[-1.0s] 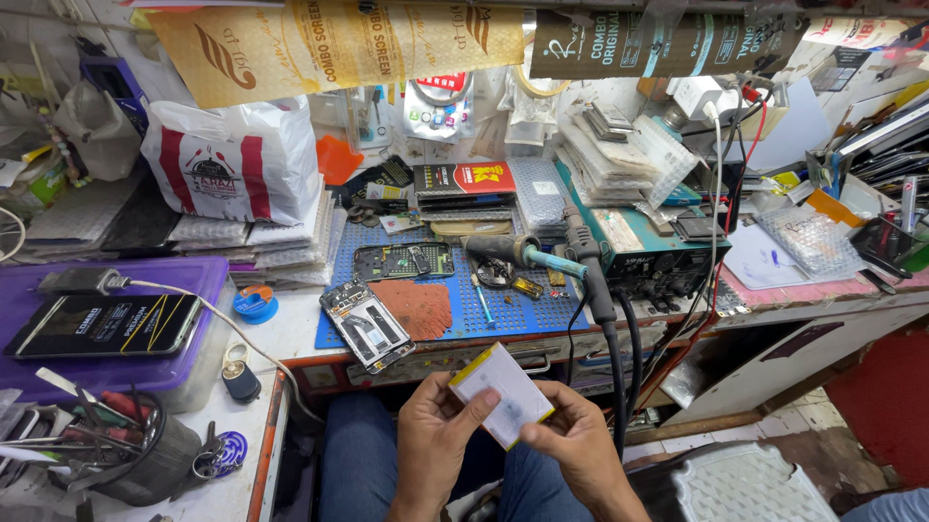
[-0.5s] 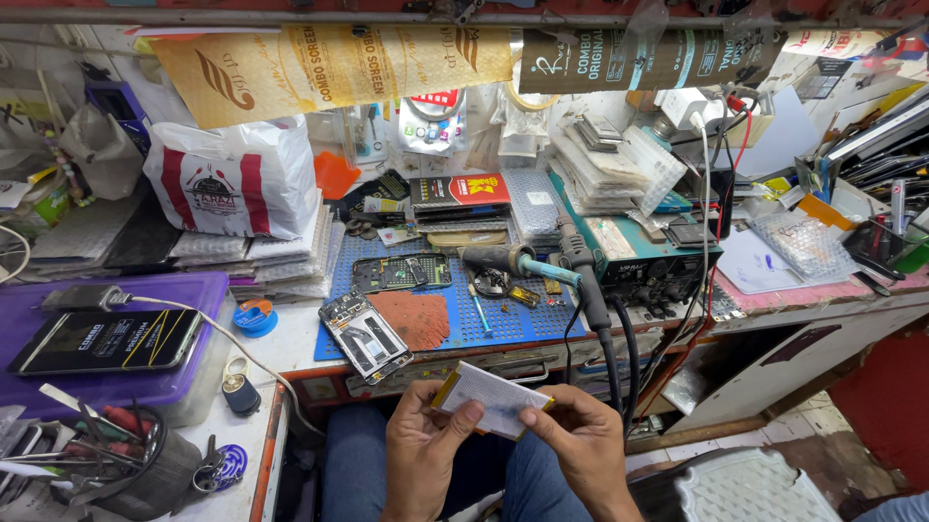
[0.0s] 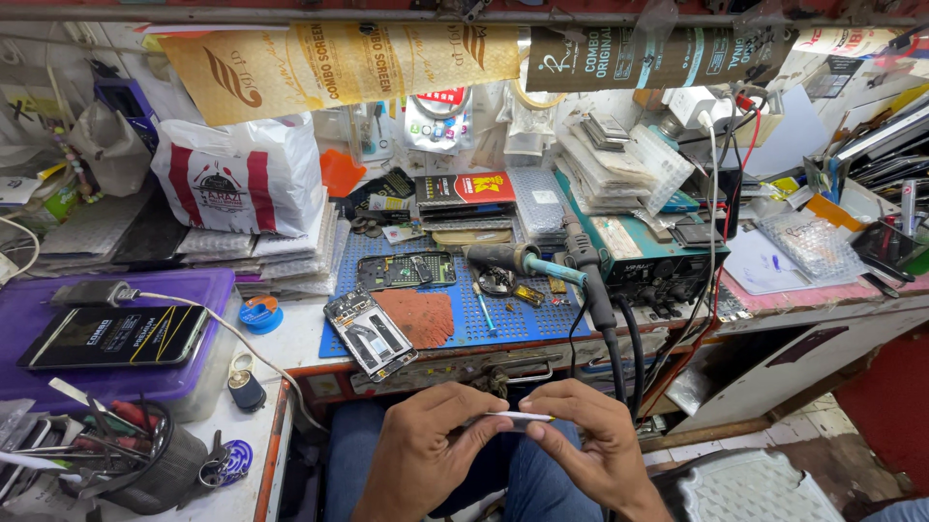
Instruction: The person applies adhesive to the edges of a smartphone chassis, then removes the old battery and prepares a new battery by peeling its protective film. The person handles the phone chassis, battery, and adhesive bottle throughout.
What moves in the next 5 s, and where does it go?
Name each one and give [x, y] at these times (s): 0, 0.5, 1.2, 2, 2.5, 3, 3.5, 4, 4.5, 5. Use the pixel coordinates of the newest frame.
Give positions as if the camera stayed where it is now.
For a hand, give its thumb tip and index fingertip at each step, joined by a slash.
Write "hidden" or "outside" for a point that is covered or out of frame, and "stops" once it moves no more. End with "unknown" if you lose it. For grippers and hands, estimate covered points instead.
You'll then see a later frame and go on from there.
white and orange phone battery: [511, 418] [513, 435] [488, 404] [488, 422] [486, 421] [477, 406] [470, 403] [466, 395] [461, 381] [468, 395]
left hand: [508, 421]/[498, 404] [512, 431]/[501, 414] [493, 403]/[487, 388] [486, 410]/[483, 397] [482, 402]/[479, 390] [478, 390]/[472, 379] [455, 380]/[459, 377] [457, 375]/[455, 369] [452, 366]/[449, 355] [443, 380]/[450, 376]
right hand: [527, 438]/[530, 410] [525, 439]/[533, 416] [516, 410]/[514, 380] [516, 425]/[511, 390] [508, 412]/[505, 398] [502, 408]/[500, 394] [542, 364]/[503, 359] [497, 405]/[492, 390] [518, 380]/[499, 361] [486, 417]/[487, 396]

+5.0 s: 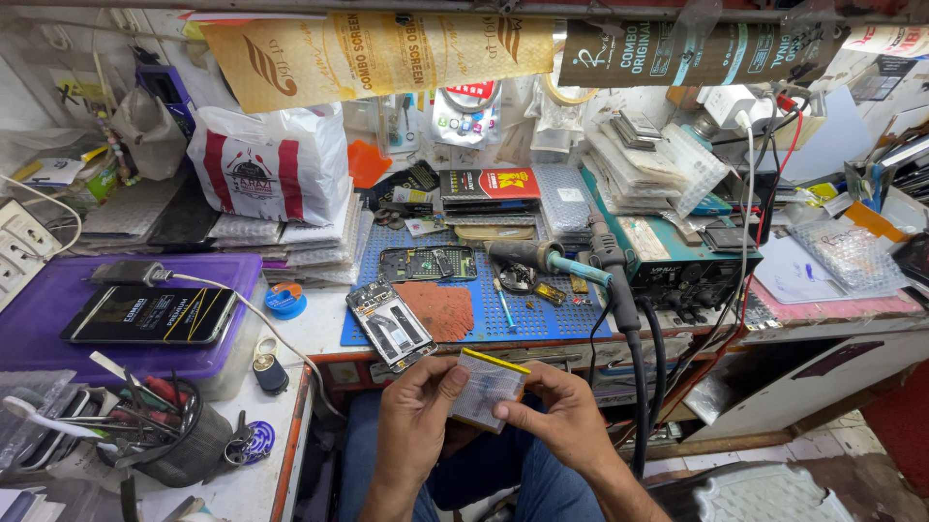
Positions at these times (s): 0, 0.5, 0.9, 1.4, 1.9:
white and orange phone battery: [486, 390] [481, 389] [482, 393] [508, 430] [504, 410]
left hand: [463, 375]/[469, 371] [474, 386]/[470, 352] [472, 390]/[461, 364] [485, 416]/[474, 391] [487, 431]/[473, 402]
right hand: [504, 414]/[505, 393] [507, 410]/[511, 390] [521, 396]/[517, 389] [530, 429]/[480, 396] [526, 410]/[503, 385]

